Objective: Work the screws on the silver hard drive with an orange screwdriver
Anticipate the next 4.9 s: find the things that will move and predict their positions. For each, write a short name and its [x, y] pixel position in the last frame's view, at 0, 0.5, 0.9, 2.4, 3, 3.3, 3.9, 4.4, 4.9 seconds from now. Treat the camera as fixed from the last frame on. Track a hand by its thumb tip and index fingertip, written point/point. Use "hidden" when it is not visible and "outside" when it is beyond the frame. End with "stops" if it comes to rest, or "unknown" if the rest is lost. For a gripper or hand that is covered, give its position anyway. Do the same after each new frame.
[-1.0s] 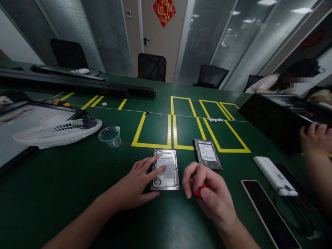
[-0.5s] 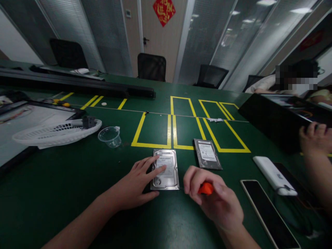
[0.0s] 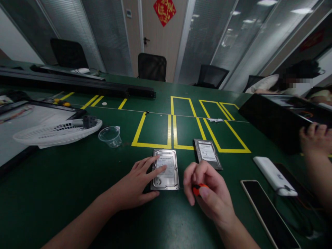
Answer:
orange-handled screwdriver: [198, 190] [202, 189] [202, 187] [201, 188] [203, 185] [199, 189] [202, 185] stops
right hand: [201, 189]/[199, 186] [199, 188]/[197, 194] [208, 183]/[198, 191] [202, 185]/[200, 186] [210, 176]/[195, 194] [204, 188]/[198, 188] [212, 177]/[193, 192] [201, 185]/[199, 184] [206, 176]/[195, 190]

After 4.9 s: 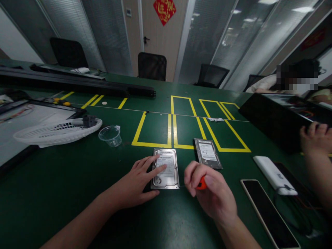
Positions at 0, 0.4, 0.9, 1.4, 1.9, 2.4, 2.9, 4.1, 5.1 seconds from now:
right hand: [206, 174]/[195, 189] [201, 183]/[199, 182] [206, 175]/[194, 189] [202, 180]/[195, 181] [203, 180]/[195, 185] [212, 171]/[197, 183] [201, 182]/[198, 183] [206, 179]/[190, 190] [206, 179]/[192, 189]

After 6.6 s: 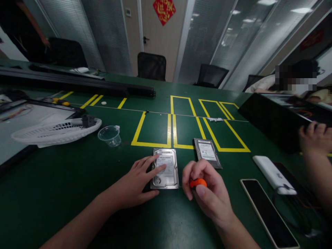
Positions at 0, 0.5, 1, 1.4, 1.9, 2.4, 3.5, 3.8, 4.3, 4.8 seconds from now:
right hand: [197, 186]/[195, 181] [208, 174]/[192, 183] [199, 182]/[195, 178] [205, 177]/[190, 183] [196, 185]/[192, 180] [207, 173]/[190, 182] [200, 179]/[191, 178] [196, 182]/[193, 178] [202, 173]/[189, 182] [200, 175]/[188, 185]

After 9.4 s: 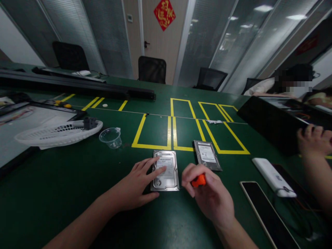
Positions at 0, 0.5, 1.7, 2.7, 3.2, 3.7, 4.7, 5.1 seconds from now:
orange-handled screwdriver: [198, 181] [196, 183] [197, 186] [198, 184] [200, 185] [199, 185] stops
right hand: [206, 172]/[188, 183] [202, 176]/[189, 183] [199, 182]/[195, 180] [202, 179]/[193, 185] [205, 178]/[192, 190] [205, 181]/[193, 189] [199, 188]/[196, 184] [202, 182]/[194, 188]

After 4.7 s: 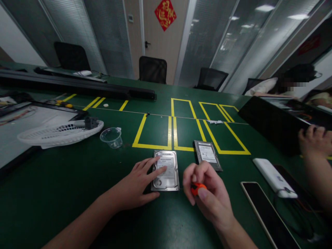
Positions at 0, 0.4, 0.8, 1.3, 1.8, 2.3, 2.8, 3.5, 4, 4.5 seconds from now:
orange-handled screwdriver: [197, 189] [198, 187] [201, 183] [199, 186] [200, 190] [199, 190] [203, 188] [203, 189] [199, 191] [201, 185]
right hand: [200, 188]/[197, 184] [203, 182]/[195, 188] [210, 176]/[194, 185] [204, 181]/[196, 184] [197, 189]/[198, 188] [203, 185]/[193, 196] [209, 179]/[193, 194] [211, 183]/[194, 194] [198, 191]/[198, 187] [208, 178]/[193, 193]

